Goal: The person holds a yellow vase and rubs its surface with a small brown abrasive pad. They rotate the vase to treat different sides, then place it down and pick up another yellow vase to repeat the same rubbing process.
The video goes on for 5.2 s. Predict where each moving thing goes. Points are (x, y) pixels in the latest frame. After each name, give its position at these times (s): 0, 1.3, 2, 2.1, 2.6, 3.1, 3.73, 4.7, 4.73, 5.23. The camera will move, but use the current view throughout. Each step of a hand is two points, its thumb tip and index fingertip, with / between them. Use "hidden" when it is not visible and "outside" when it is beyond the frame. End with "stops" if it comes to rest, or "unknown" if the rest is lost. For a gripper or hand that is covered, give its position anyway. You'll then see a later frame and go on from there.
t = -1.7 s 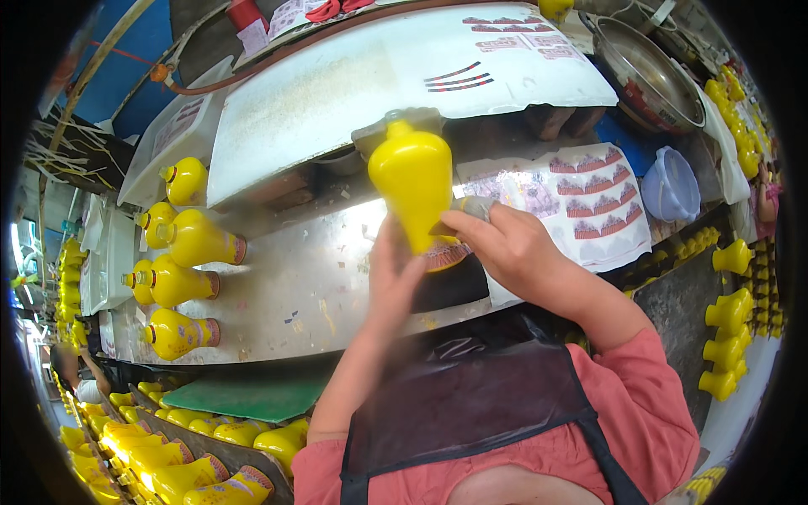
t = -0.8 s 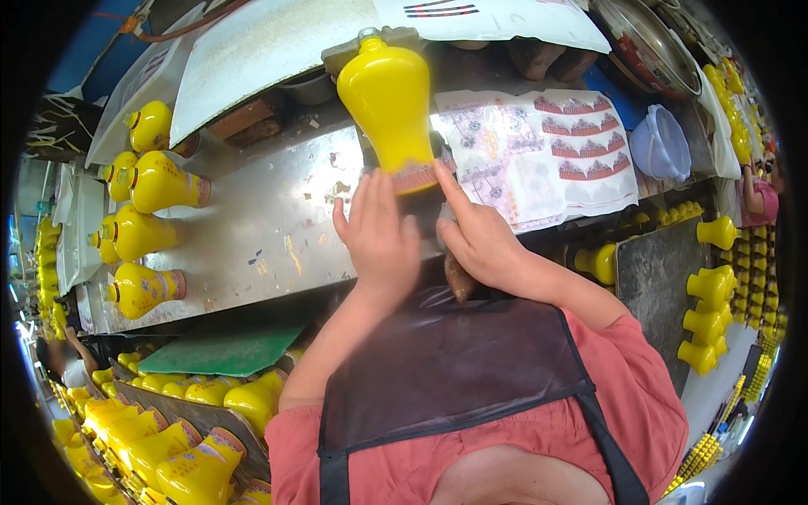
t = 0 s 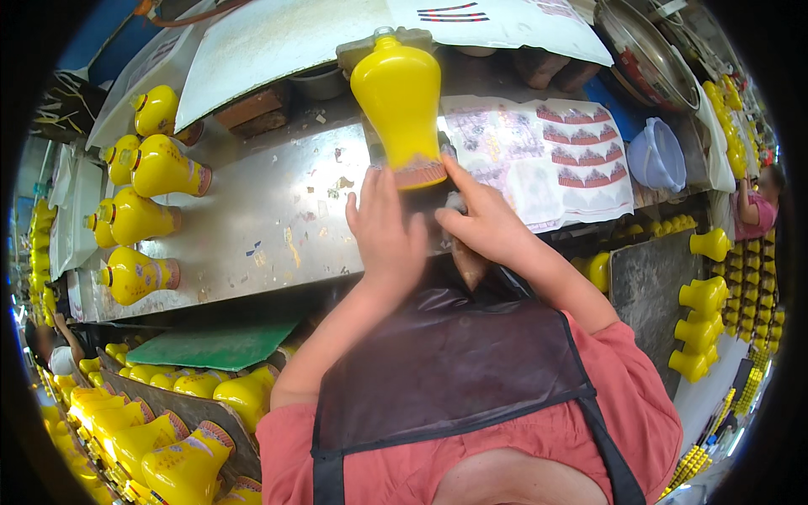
brown scraper pad: (468, 261) (450, 227) (469, 228) (472, 222) (482, 228) (470, 221) (475, 242) (480, 214) (480, 215) (472, 223)
small grey cloth: (454, 203) hidden hidden hidden (464, 183) hidden hidden (452, 188) (452, 188) hidden
left hand: (413, 217)/(385, 169) (429, 181)/(414, 145) (413, 179)/(390, 110) (423, 190)/(376, 114) (406, 179)/(365, 123) (421, 182)/(375, 119) (413, 185)/(376, 124) (400, 165)/(361, 120) (400, 166)/(361, 121) (402, 172)/(362, 124)
right hand: (443, 210)/(449, 146) (410, 174)/(444, 98) (434, 175)/(452, 118) (436, 166)/(445, 126) (443, 169)/(449, 179) (464, 161)/(461, 151) (459, 187)/(451, 140) (432, 156)/(418, 134) (432, 158)/(419, 136) (428, 166)/(419, 138)

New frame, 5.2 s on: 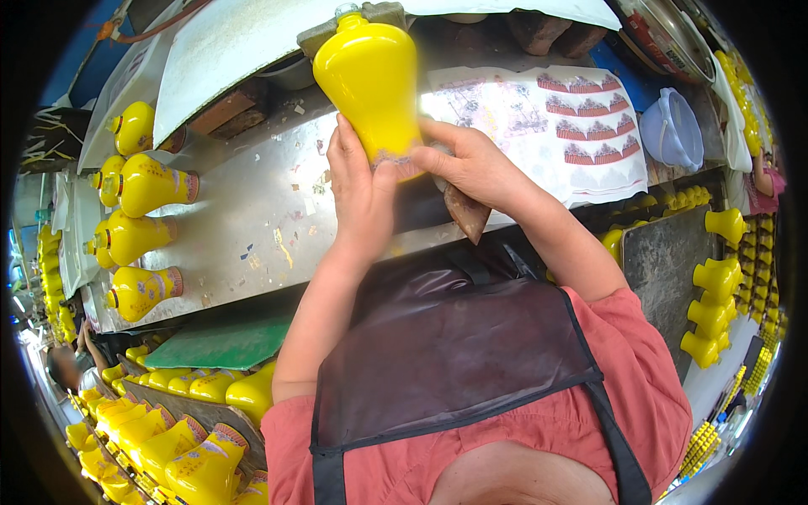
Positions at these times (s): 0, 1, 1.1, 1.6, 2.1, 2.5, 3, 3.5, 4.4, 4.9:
brown scraper pad: (467, 213) (435, 136) (422, 139) (369, 150) (431, 173) (434, 158) (417, 169) (442, 174) (451, 214) (450, 214)
left hand: (386, 164)/(339, 115) (413, 169)/(344, 113) (415, 166)/(345, 113) (410, 166)/(346, 119) (402, 165)/(386, 104) (409, 171)/(362, 100) (411, 170)/(361, 101) (406, 166)/(361, 97) (403, 161)/(344, 112) (399, 158)/(347, 112)
right hand: (414, 155)/(404, 122) (443, 140)/(434, 113) (434, 144)/(420, 116) (408, 153)/(383, 137) (441, 170)/(439, 137) (438, 156)/(435, 132) (430, 163)/(429, 135) (446, 155)/(449, 131) (412, 157)/(406, 128) (411, 158)/(405, 125)

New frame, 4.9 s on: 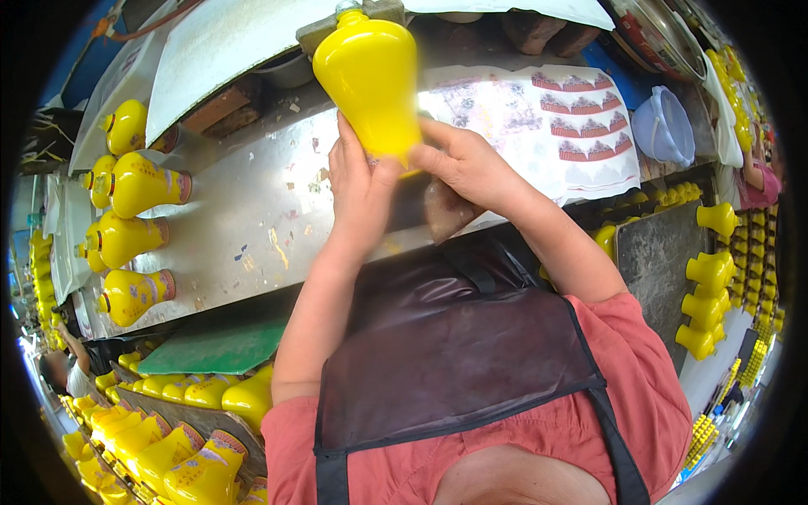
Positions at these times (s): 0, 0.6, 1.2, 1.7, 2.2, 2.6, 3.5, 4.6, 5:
brown scraper pad: (448, 211) (422, 138) (419, 142) (415, 145) (413, 128) (415, 151) (422, 102) (444, 184) (451, 185)
left hand: (397, 155)/(343, 109) (407, 168)/(351, 107) (415, 171)/(350, 108) (409, 163)/(354, 105) (412, 166)/(349, 96) (407, 165)/(349, 99) (412, 159)/(334, 99) (398, 165)/(361, 99) (400, 163)/(353, 95)
right hand: (410, 154)/(402, 123) (432, 132)/(422, 109) (393, 147)/(375, 134) (437, 148)/(423, 123) (435, 144)/(426, 118) (436, 147)/(426, 118) (430, 113)/(433, 82) (447, 169)/(448, 144) (458, 166)/(460, 148)

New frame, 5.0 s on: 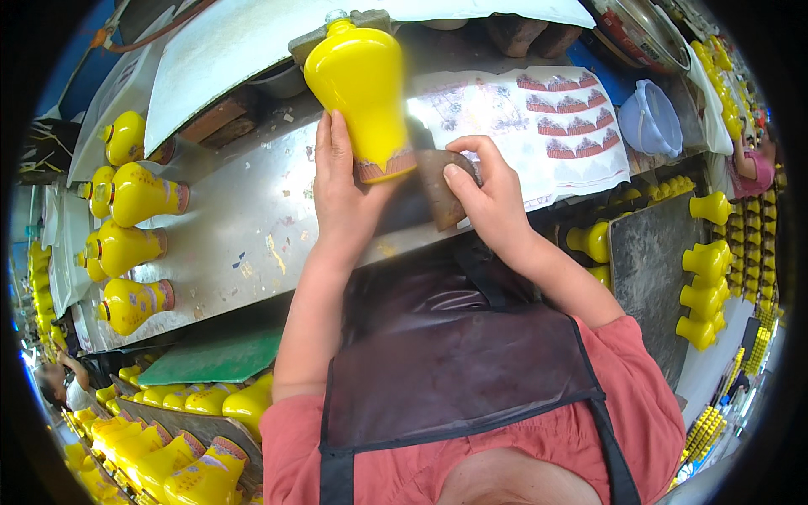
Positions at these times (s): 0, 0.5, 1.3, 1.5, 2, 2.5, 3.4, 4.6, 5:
brown scraper pad: (442, 186) (424, 158) (408, 133) (403, 125) (387, 114) (398, 116) (388, 189) (378, 171) (399, 149)
small grey cloth: hidden hidden (433, 106) (452, 92) (437, 71) (431, 103) (419, 165) (415, 154) (370, 201)
left hand: (392, 167)/(345, 103) (395, 174)/(331, 109) (408, 168)/(346, 99) (402, 170)/(337, 110) (394, 173)/(333, 115) (362, 169)/(315, 118) (362, 164)/(340, 118) (370, 164)/(330, 107) (368, 101)/(307, 68)
right hand: (447, 167)/(449, 150) (440, 154)/(429, 130) (423, 141)/(401, 125) (430, 131)/(411, 112) (413, 122)/(391, 98) (410, 113)/(399, 80) (405, 187)/(416, 167) (419, 197)/(395, 181) (385, 218)/(375, 209)

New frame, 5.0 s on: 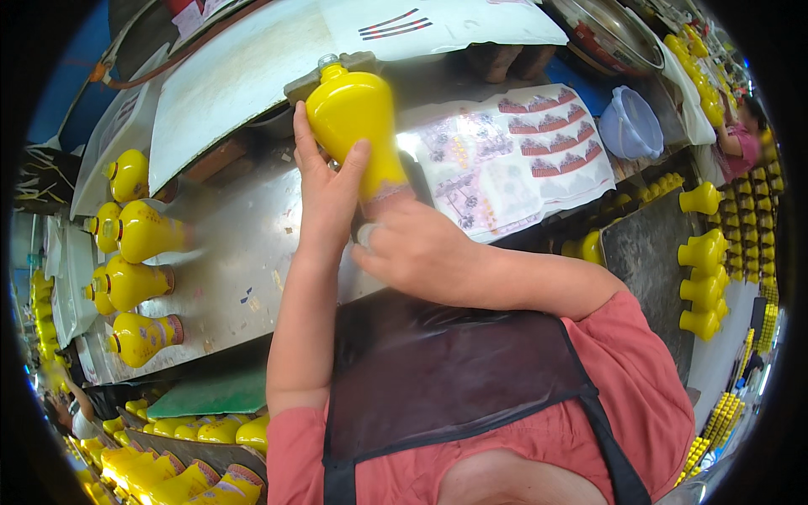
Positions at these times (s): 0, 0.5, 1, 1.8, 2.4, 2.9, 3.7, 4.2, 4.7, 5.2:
yellow vase: (356, 134) (352, 138) (341, 136) (340, 142) (348, 152) (351, 153) (341, 146) (351, 127) stops
brown scraper pad: (392, 185) (412, 160) (475, 168) (539, 181) (501, 65) (534, 72) (524, 70) (564, 111) (535, 229) (493, 251)
small grey cloth: (369, 235) (376, 221) (385, 207) hidden hidden hidden (532, 33) hidden hidden hidden
red lettering decal: hidden hidden hidden outside outside (514, 11) (524, 23) (531, 56) (466, 153) (428, 186)
left hand: (360, 141)/(302, 111) (360, 141)/(304, 117) (339, 143)/(301, 118) (336, 154)/(307, 128) (352, 170)/(313, 137) (356, 174)/(313, 138) (338, 161)/(306, 134) (424, 123)/(419, 78) (441, 148)/(455, 119) (409, 195)/(408, 163)
right hand: (384, 250)/(373, 242) (417, 167)/(419, 143) (392, 235)/(391, 235) (537, 133)/(533, 142) (494, 22)/(490, 10) (515, 27)/(516, 31) (527, 46)/(526, 41) (533, 50)/(512, 65) (493, 154)/(440, 125) (443, 187)/(430, 150)

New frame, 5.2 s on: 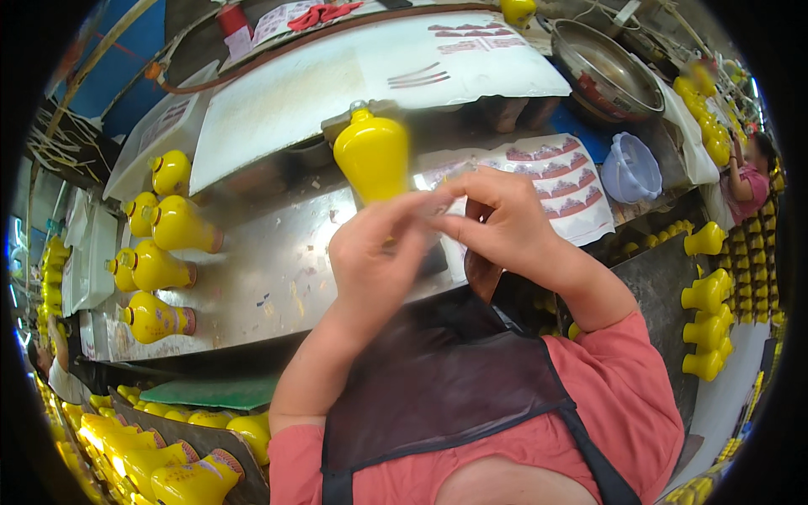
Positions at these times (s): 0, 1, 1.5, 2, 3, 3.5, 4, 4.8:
brown scraper pad: (481, 270) (432, 177) (428, 174) (442, 204) (425, 202) (445, 234) (444, 240) (436, 244)
small grey cloth: hidden hidden (400, 95) (400, 103) (402, 119) hidden hidden hidden
red lettering decal: (429, 212) (378, 156) (377, 162) stops
left hand: (414, 220)/(416, 193) (392, 192)/(333, 156) (380, 188)/(331, 140) (368, 181)/(329, 147) (386, 176)/(359, 132) (371, 201)/(334, 166) (372, 199)/(332, 164) (375, 194)/(332, 162)
right hand: (442, 215)/(433, 183) (382, 142)/(383, 135) (389, 121)/(384, 114) (403, 151)/(399, 113) (386, 166)/(366, 133) (409, 195)/(413, 134) (404, 191)/(413, 141) (398, 191)/(412, 141)

